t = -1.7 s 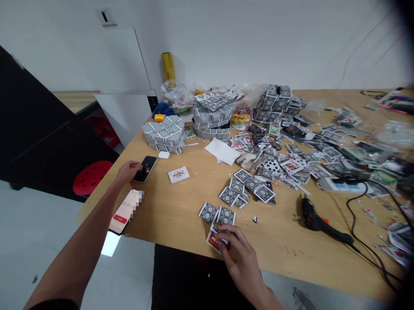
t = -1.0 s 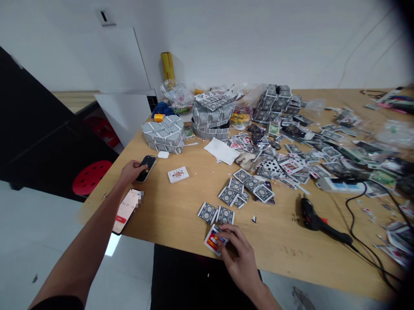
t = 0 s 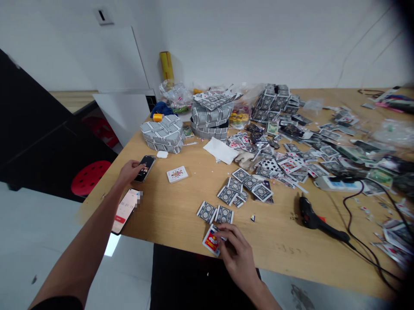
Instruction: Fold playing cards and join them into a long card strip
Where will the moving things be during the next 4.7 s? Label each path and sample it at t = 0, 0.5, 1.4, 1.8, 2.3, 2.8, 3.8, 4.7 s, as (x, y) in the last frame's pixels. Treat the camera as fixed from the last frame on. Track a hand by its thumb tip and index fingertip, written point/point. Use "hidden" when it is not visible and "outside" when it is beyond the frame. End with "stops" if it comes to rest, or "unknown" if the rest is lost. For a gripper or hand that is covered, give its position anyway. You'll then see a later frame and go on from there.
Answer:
red and blue printed playing card: (212, 240) (212, 240) (213, 240) (213, 240) (217, 240) (217, 239) (217, 240) (221, 229)
joker playing card: (177, 173) (177, 173) (177, 173) (177, 173) (177, 173) (177, 173) (177, 172) (212, 242)
left hand: (145, 165)/(140, 165) (144, 166)/(140, 165) (152, 166)/(142, 165) (166, 180)/(163, 174) (204, 214)/(206, 211) (178, 179)/(178, 170) (176, 179)/(175, 171) (207, 251)/(213, 237)
right hand: (220, 238)/(215, 238) (220, 237)/(215, 237) (220, 237)/(214, 237) (220, 236)/(216, 238) (223, 236)/(220, 235) (223, 235)/(221, 235) (223, 235)/(220, 235) (232, 228)/(224, 224)

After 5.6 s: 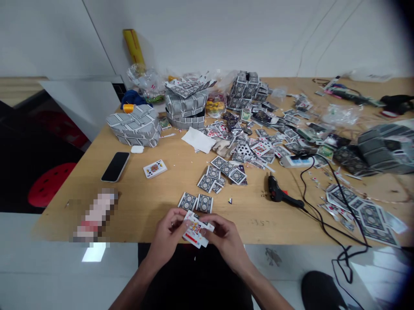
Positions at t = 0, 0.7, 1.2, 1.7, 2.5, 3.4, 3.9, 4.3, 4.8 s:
red and blue printed playing card: (193, 239) (196, 225) (199, 216) (202, 219) hidden hidden hidden hidden hidden
left hand: (190, 220)/(187, 216) (192, 221)/(192, 212) (197, 236)/(193, 210) (189, 235)/(195, 215) (193, 222)/(197, 219) (196, 237)/(198, 228) (195, 235)/(197, 219) (195, 236)/(198, 221) (197, 236)/(199, 215)
right hand: (200, 230)/(199, 223) (199, 231)/(203, 232) (202, 231)/(204, 218) (200, 222)/(200, 222) (201, 218)/(194, 218) (204, 222)/(197, 220) (204, 222)/(199, 220) stops

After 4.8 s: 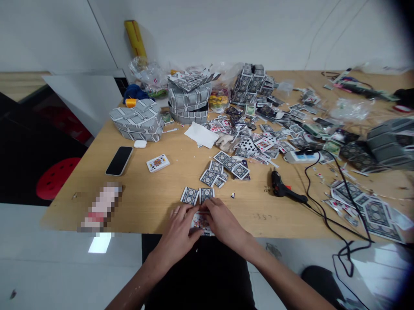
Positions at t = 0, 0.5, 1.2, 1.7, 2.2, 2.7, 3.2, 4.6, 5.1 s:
left hand: (199, 228)/(202, 208) (196, 212)/(200, 212) (194, 214)/(199, 214) (195, 214)/(198, 215) (195, 213)/(199, 213) (195, 213)/(199, 214) (196, 213)/(197, 215) (196, 218)/(197, 223) (193, 217)/(197, 216)

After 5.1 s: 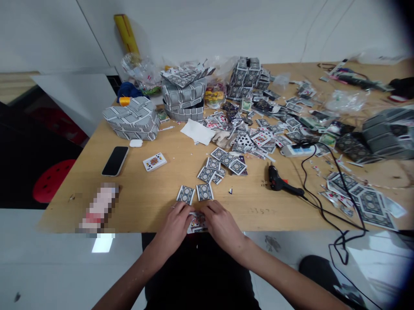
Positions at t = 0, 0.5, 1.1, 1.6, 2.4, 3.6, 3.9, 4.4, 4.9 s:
left hand: (191, 215)/(196, 213) (191, 215)/(197, 219) (189, 220)/(198, 215) (189, 220)/(197, 214) (189, 221)/(197, 214) (186, 224)/(196, 215) (193, 226)/(196, 216) stops
right hand: (208, 216)/(199, 215) (207, 218)/(198, 216) (211, 223)/(198, 219) (209, 222)/(197, 217) (207, 223)/(198, 216) (200, 227)/(195, 215) (203, 225)/(195, 217) stops

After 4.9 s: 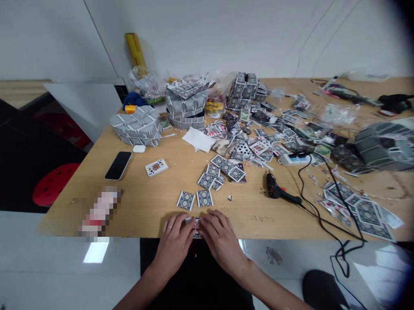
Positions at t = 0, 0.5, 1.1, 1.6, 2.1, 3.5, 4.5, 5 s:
left hand: (192, 229)/(196, 220) (189, 226)/(196, 214) (192, 241)/(198, 229) (191, 241)/(197, 234) (197, 243)/(201, 228) (196, 245)/(192, 213) (197, 241)/(195, 215) (197, 244)/(195, 212)
right hand: (203, 229)/(198, 220) (202, 237)/(197, 222) (208, 244)/(196, 225) (206, 243)/(193, 228) (204, 243)/(196, 229) (207, 241)/(197, 229) stops

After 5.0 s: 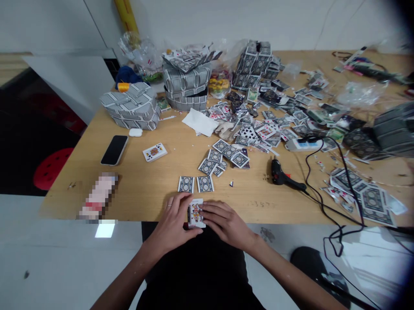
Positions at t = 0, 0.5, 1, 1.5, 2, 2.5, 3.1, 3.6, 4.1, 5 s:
left hand: (197, 228)/(195, 197) (197, 229)/(196, 202) (197, 230)/(196, 203) (198, 229)/(197, 202) (198, 230)/(196, 201) (187, 229)/(196, 222) (192, 226)/(196, 216) (193, 225)/(198, 218) (194, 226)/(200, 218) (193, 226)/(201, 223)

